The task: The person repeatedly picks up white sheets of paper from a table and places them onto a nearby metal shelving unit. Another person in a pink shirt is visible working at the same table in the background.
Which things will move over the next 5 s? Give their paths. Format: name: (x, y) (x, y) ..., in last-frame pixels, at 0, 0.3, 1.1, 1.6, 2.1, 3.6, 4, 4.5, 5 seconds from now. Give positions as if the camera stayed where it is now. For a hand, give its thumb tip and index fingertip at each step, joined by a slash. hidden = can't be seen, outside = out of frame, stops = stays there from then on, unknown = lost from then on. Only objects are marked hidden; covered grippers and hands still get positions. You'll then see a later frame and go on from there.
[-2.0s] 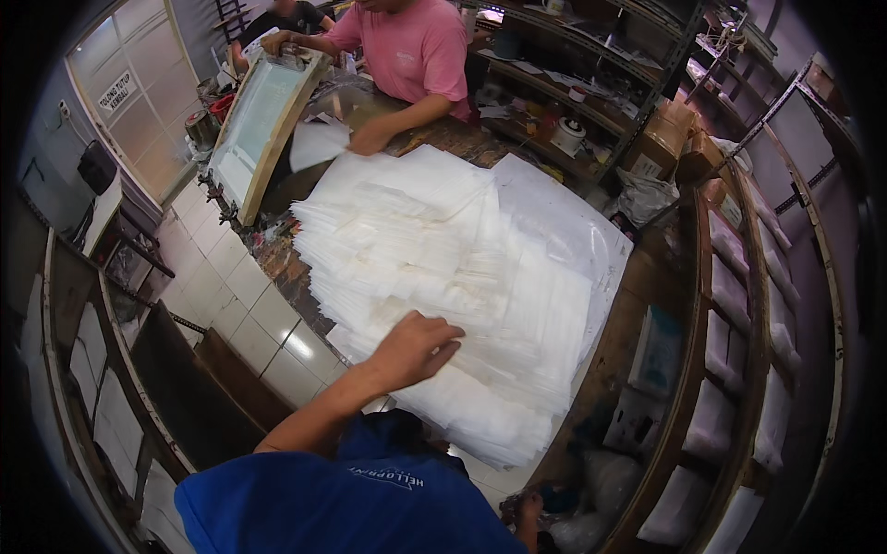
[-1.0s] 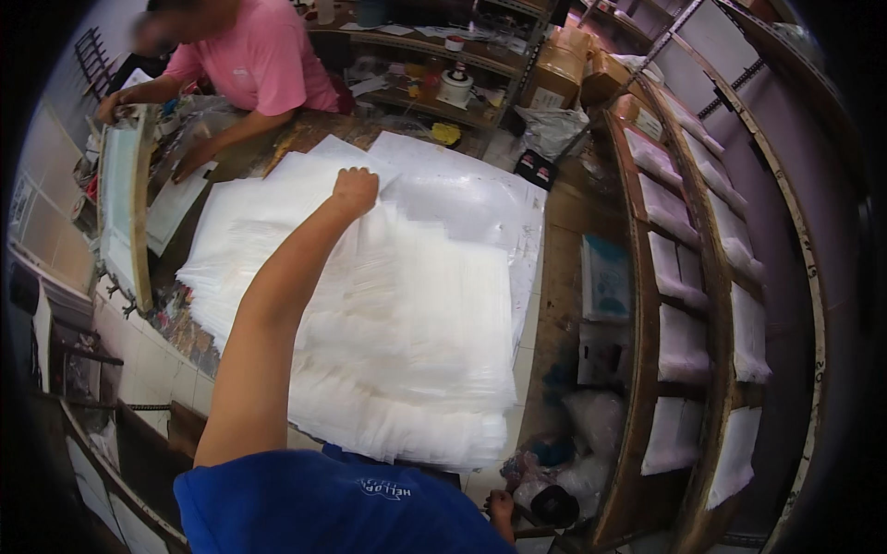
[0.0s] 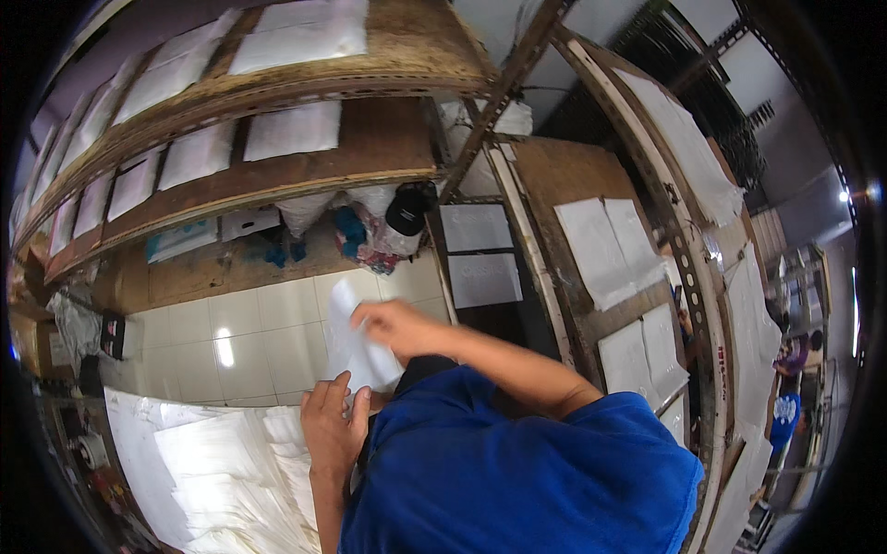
white printed sheet: (358, 342) (536, 228) (634, 247) hidden hidden hidden hidden hidden hidden
left hand: (363, 394)/(349, 376) (357, 390)/(349, 376) (378, 382)/(370, 370) (361, 387)/(353, 381) (296, 529)/(287, 528) (279, 516)/(262, 523) (275, 518)/(260, 520) (278, 533)/(262, 532) outside
right hand: (368, 331)/(359, 325) (597, 229)/(597, 225) (661, 274)/(664, 273) (534, 201)/(531, 195) (370, 315)/(375, 313) (340, 297)/(345, 297) (339, 299)/(342, 294) (317, 328)/(320, 323) (331, 318)/(334, 311)

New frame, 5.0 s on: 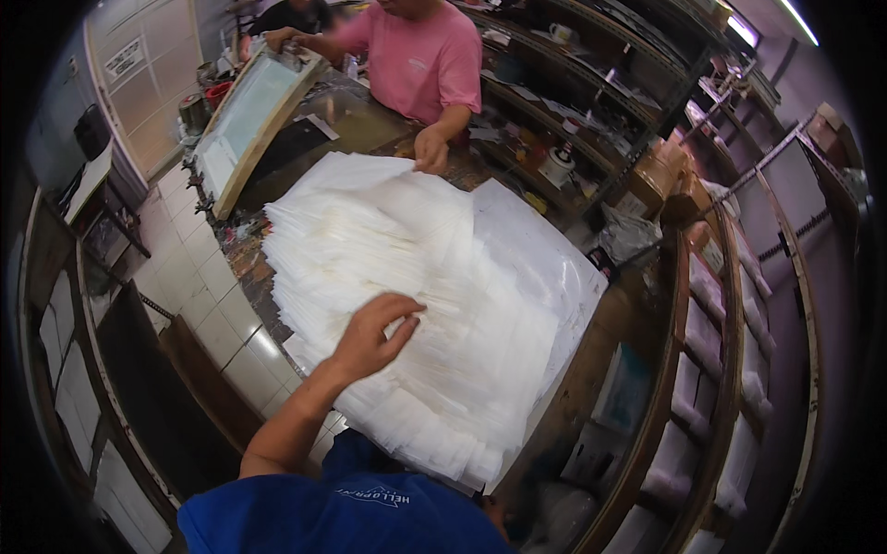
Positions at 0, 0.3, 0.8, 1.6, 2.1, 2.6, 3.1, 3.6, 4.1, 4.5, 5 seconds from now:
white printed sheet: (360, 172) (360, 172) (446, 208) (499, 537) outside outside outside hidden hidden hidden hidden
left hand: (416, 321)/(420, 308) (467, 245)/(464, 234) (452, 249)/(452, 250) (494, 526)/(500, 528) outside (486, 543)/(497, 545) (498, 537)/(512, 537) (538, 499)/(546, 486) (516, 421)/(514, 403) (479, 421)/(470, 405) (488, 283)/(483, 270)
right hand: (481, 494)/(481, 496) (476, 502)/(479, 503) (471, 513)/(468, 516) (516, 540)/(508, 537) outside outside unknown

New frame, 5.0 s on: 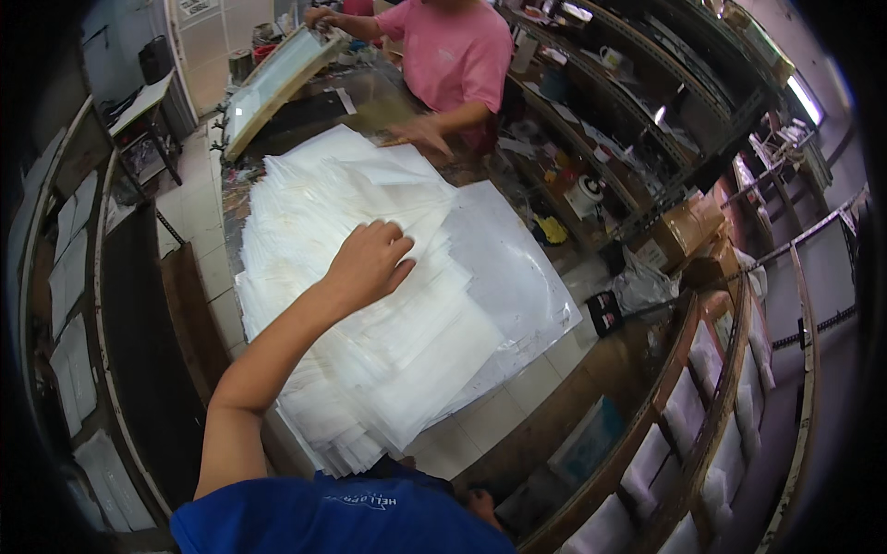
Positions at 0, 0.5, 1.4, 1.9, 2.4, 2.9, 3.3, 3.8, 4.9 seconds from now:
white printed sheet: (394, 169) (424, 175) (558, 435) outside outside stops
white printed sheet: hidden hidden hidden hidden hidden hidden hidden (418, 191) (572, 310)
left hand: (407, 264)/(405, 249) (454, 206)/(453, 205) (528, 459)/(541, 458) (538, 518)/(549, 515) (493, 512)/(500, 506) (492, 515)/(498, 510) (502, 510)/(509, 499) (485, 405)/(487, 387) (545, 362)/(543, 357)
right hand: (468, 492)/(471, 491) (465, 496)/(467, 496) (551, 455)/(546, 448) unknown

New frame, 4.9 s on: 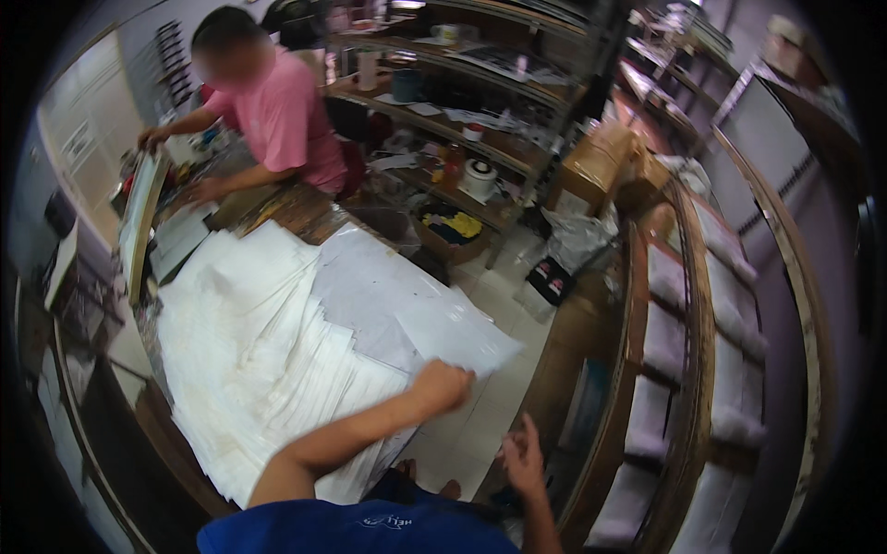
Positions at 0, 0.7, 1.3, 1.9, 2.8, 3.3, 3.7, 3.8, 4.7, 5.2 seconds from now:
white printed sheet: (455, 332) outside outside hidden hidden hidden hidden hidden hidden hidden
white printed sheet: hidden hidden hidden hidden (243, 272) (276, 292) (331, 302) (345, 306) (490, 366) (469, 369)
left hand: (463, 387)/(460, 382) (529, 470)/(533, 465) (511, 466)/(514, 459) (496, 463)/(496, 449) (352, 361)/(339, 343) (297, 332)/(295, 330) (344, 342)/(341, 349) (358, 348)/(354, 355) (462, 365)/(472, 356) (417, 355)/(438, 343)

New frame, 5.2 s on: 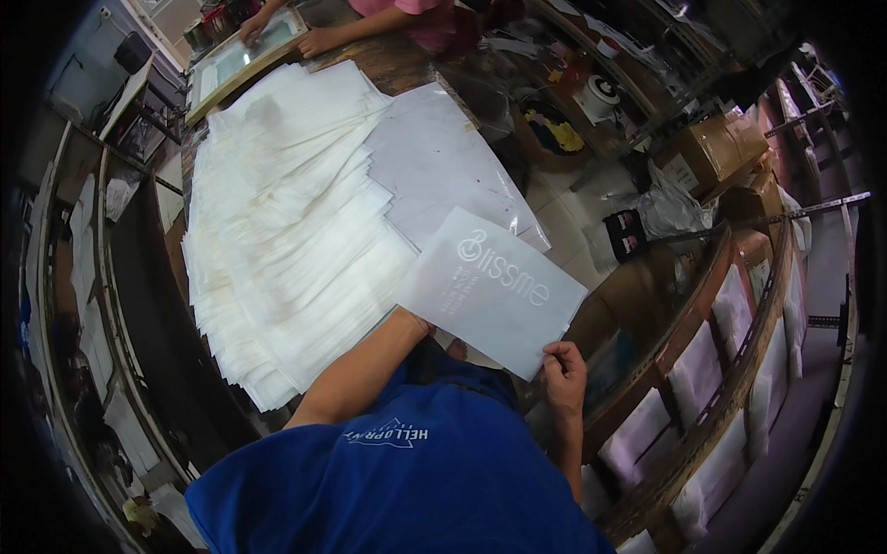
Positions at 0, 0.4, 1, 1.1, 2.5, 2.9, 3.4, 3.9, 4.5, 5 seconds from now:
white printed sheet: (492, 292) (474, 283) (541, 303) (544, 309) (622, 425) outside outside outside stops
white printed sheet: hidden hidden (219, 44) (219, 44) hidden (563, 336) (546, 349) (627, 416) (645, 472) outside
left hand: (451, 247)/(480, 244) (423, 236)/(450, 235) (353, 257)/(350, 237) (353, 258)/(348, 237) (468, 242)/(467, 236) (545, 328)/(559, 321) (539, 343)/(550, 336) (589, 430)/(606, 429) (587, 478)/(614, 482) (557, 410)/(574, 407)
right hand: (548, 356)/(546, 351) (540, 346)/(539, 340) (583, 330)/(582, 323) (581, 332)/(579, 325) (622, 436)/(634, 422) outside outside (639, 494)/(659, 472) (657, 504)/(667, 501) outside

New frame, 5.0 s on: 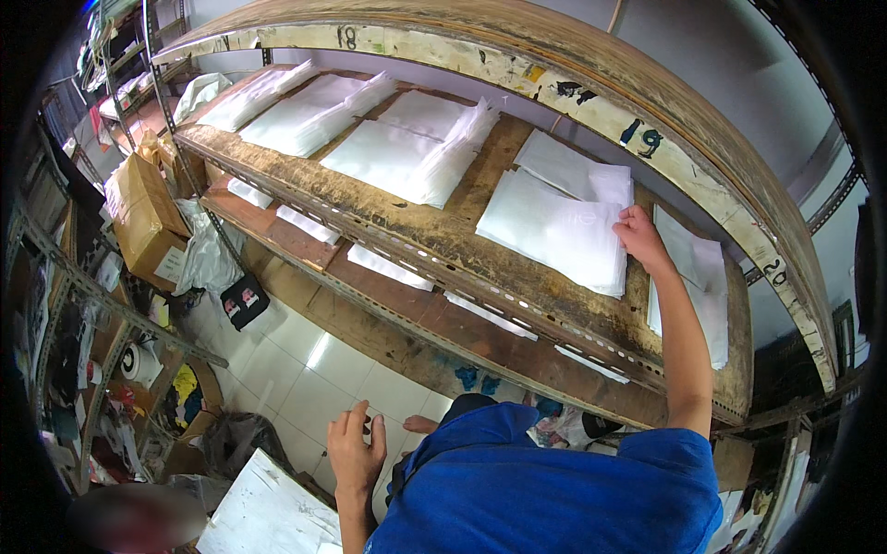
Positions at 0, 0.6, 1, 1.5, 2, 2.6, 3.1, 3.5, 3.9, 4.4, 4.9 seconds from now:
white printed sheet: hidden hidden hidden hidden hidden hidden hidden hidden hidden outside (233, 524)
left hand: (378, 421)/(367, 406) (368, 433)/(358, 422) (347, 455)/(331, 453) (352, 544)/outside (343, 549)/outside (345, 553)/outside outside outside outside outside (257, 512)/(257, 513)
right hand: (614, 226)/(620, 216) (618, 209)/(628, 202) (372, 390)/(374, 389) (382, 383)/(381, 377) (374, 372)/(374, 366) (325, 412)/(328, 407) (333, 413)/(336, 408) (319, 411)/(321, 407) (322, 404)/(325, 398) (329, 392)/(334, 388) (241, 485)/(226, 483)

